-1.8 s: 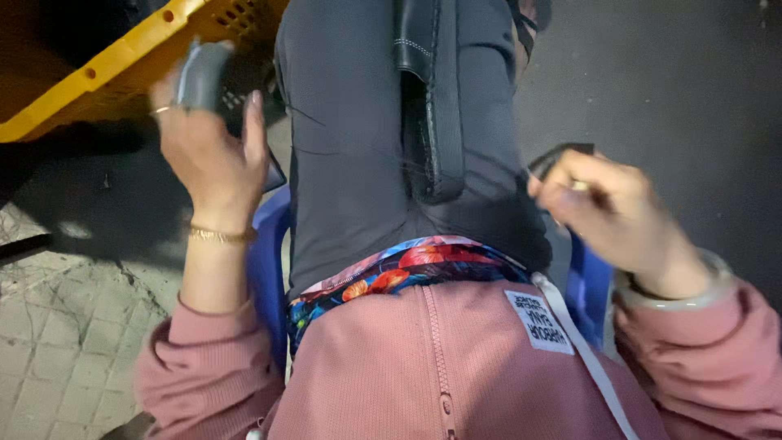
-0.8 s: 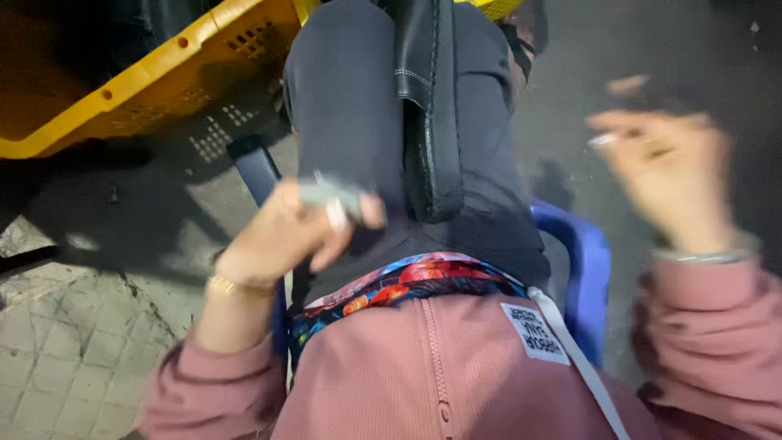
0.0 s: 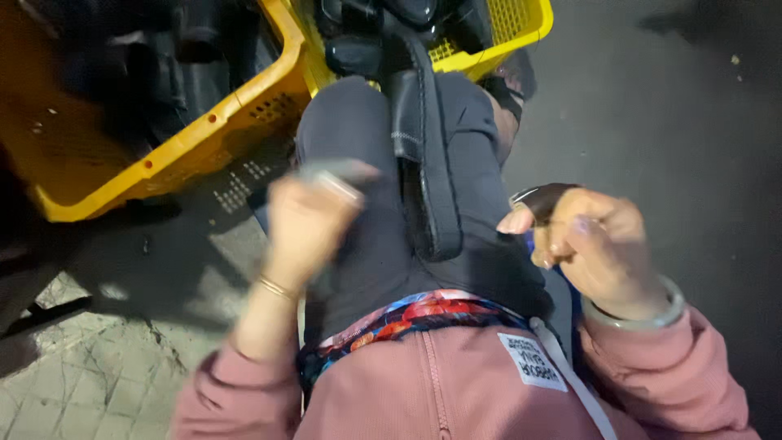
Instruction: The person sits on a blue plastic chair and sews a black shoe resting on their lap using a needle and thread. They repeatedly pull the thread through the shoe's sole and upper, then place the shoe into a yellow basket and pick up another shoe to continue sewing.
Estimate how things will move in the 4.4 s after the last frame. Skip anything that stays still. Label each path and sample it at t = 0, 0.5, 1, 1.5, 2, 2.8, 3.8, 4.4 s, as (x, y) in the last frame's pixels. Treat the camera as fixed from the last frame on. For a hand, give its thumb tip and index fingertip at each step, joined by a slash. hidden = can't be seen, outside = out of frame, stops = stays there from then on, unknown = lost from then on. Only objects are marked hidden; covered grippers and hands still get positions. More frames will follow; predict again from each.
black leather slide sandal: (424, 144) (427, 146) (448, 160) (468, 173) (430, 166) (431, 180) stops
sewing awl with wooden handle: (556, 244) (454, 149) (486, 199) (510, 214) (452, 193) (482, 259) (477, 264) (466, 257)
black sewing thread: (415, 226) (359, 243) hidden hidden hidden hidden hidden hidden
left hand: (349, 199)/(372, 177) (109, 220)/(95, 219) (432, 288)/(431, 285) (239, 258)/(213, 250) (362, 289)/(331, 299) (449, 283)/(416, 197) (443, 286)/(425, 204) (435, 288)/(431, 204)
right hand: (573, 222)/(562, 257) (410, 170)/(445, 74) (461, 191)/(488, 117) (485, 200)/(522, 137) (424, 201)/(443, 129) (492, 275)/(468, 250) (487, 280)/(452, 252) (460, 270)/(444, 254)

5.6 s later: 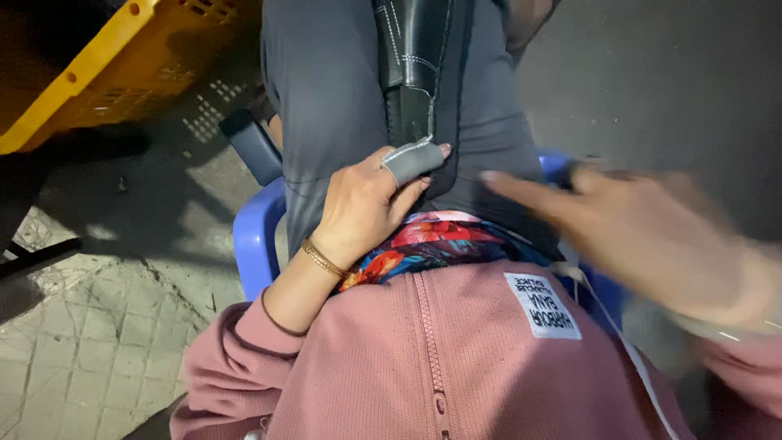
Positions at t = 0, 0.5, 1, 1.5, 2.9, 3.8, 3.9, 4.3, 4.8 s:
sewing awl with wooden handle: (547, 199) (556, 227) (511, 180) (477, 184) (652, 94) (462, 183) (470, 180) (551, 108) (439, 99)
black sewing thread: hidden hidden (326, 143) (417, 192) (488, 150) (461, 157) (458, 158) (444, 162) (310, 167)
left hand: (425, 180)/(444, 151) (308, 136)/(314, 114) (402, 201)/(384, 209) (398, 201)/(388, 212) (354, 228)/(305, 236) outside outside (378, 183)/(366, 180) (402, 212)/(396, 193)
right hand: (581, 217)/(491, 175) (524, 250)/(524, 249) (460, 182)/(461, 199) (447, 189)/(450, 191) (622, 90)/(618, 51) (439, 174)/(458, 193) (443, 180)/(455, 197) (501, 103)/(498, 90) (414, 117)/outside

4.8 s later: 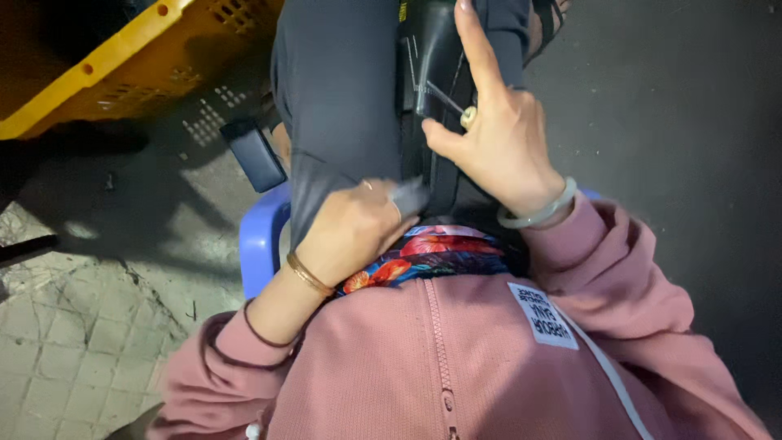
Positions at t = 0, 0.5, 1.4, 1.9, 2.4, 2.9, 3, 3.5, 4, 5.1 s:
sewing awl with wooden handle: (464, 114) (516, 179) (494, 206) (479, 199) (471, 201) (470, 199) (473, 200) (584, 234) (501, 193) (516, 204)
black sewing thread: (330, 169) (350, 203) (416, 204) (417, 198) (419, 193) (420, 187) (422, 188) (498, 211) (430, 181) hidden
left hand: (415, 218)/(410, 200) (186, 180)/(171, 151) (444, 230)/(394, 187) (447, 226)/(417, 170) (430, 211)/(413, 197) (419, 211)/(417, 169) (418, 212)/(422, 165) (437, 195)/(457, 169) (383, 179)/(367, 157) (431, 205)/(440, 172)
right hand: (437, 129)/(463, 8) (493, 193)/(473, 161) (486, 220)/(453, 192) (476, 212)/(454, 186) (465, 216)/(451, 176) (459, 215)/(448, 174) (471, 211)/(450, 186) (572, 243)/(551, 200) (465, 219)/(484, 196) (486, 227)/(476, 179)

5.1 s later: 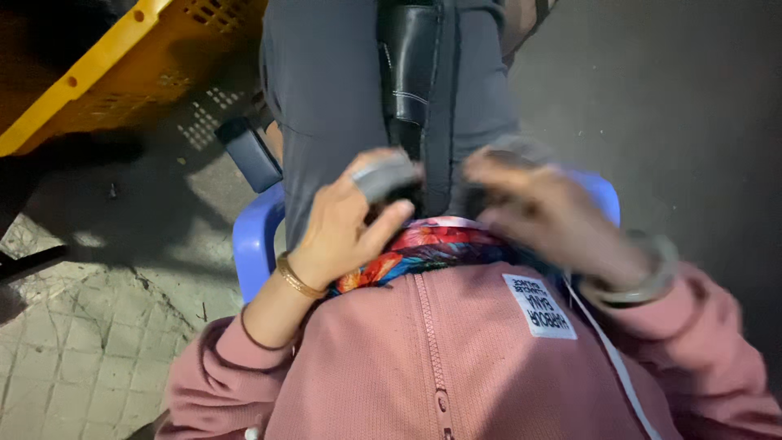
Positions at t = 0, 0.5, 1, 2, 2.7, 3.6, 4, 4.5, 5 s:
sewing awl with wooden handle: (503, 196) (492, 189) (458, 196) (484, 193) (463, 185) (477, 194) (577, 220) (498, 182) (479, 186)
black sewing thread: hidden (413, 178) (409, 183) (401, 193) hidden hidden (483, 197) (407, 176) (340, 155)
left hand: (410, 203)/(418, 169) (355, 143)/(387, 136) outside (422, 223)/(398, 157) (431, 213)/(413, 162) (424, 222)/(426, 151) (421, 191)/(437, 154) (359, 166)/(342, 152) (438, 218)/(440, 219)
right hand: (474, 222)/(461, 173) (467, 192)/(459, 177) (431, 187)/(452, 208) (480, 208)/(446, 177) (459, 199)/(453, 189) (496, 202)/(442, 165) (582, 236)/(539, 184) (469, 197)/(476, 191) (446, 197)/(442, 197)

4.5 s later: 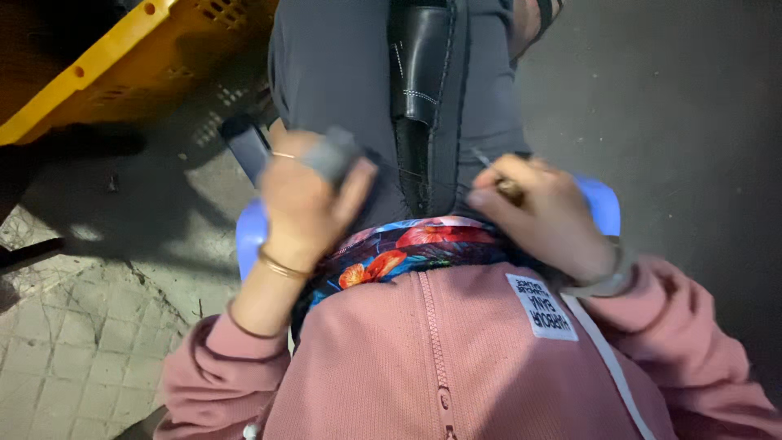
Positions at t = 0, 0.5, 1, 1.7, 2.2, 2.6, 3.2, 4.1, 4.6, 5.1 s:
sewing awl with wooden handle: (502, 182) (484, 185) (657, 126) (460, 185) (516, 148) (478, 211) (494, 176) (478, 187) (476, 183) (468, 182)
black sewing thread: (413, 174) (347, 149) (562, 117) hidden hidden (350, 188) (363, 173) (397, 171) (423, 169) (418, 168)
left hand: (365, 161)/(349, 147) (444, 215)/(446, 215) (382, 206)/(353, 187) outside (435, 203)/(435, 197) (260, 145)/(241, 108) (207, 142)/(211, 135) (445, 222)/(413, 153) (406, 174)/(409, 176) (417, 191)/(417, 158)
right hand: (473, 196)/(479, 190) (450, 195)/(446, 195) (616, 130)/(616, 100) (440, 178)/(463, 194) (493, 162)/(492, 143) (450, 223)/(457, 213) (495, 194)/(463, 155) (476, 197)/(446, 172) (471, 198)/(453, 147) (474, 196)/(445, 157)

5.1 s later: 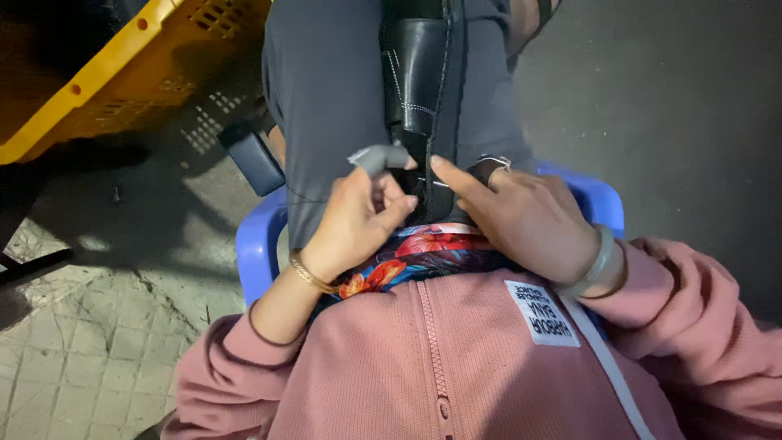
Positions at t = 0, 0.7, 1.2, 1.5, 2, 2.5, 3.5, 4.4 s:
black leather slide sandal: (423, 103) (424, 103) (421, 98) (421, 98) (421, 98) (422, 92) (426, 95) (481, 107)
sewing awl with wooden handle: (464, 191) (522, 234) (482, 186) (495, 182) (479, 203) (591, 146) (493, 182) (598, 16)
black sewing thread: (413, 178) (467, 217) (409, 176) (344, 161) (417, 201) hidden hidden hidden
left hand: (413, 201)/(412, 169) (411, 184)/(440, 156) (378, 190)/(366, 177) (407, 216)/(385, 222) (412, 222)/(405, 226) (391, 188)/(393, 147) (278, 3)/(327, 45) outside
right hand: (471, 204)/(439, 166) (524, 247)/(495, 220) (451, 203)/(462, 190) (459, 188)/(458, 189) (435, 213)/(428, 210) (568, 136)/(575, 97) (454, 180)/(461, 202) (557, 1)/outside

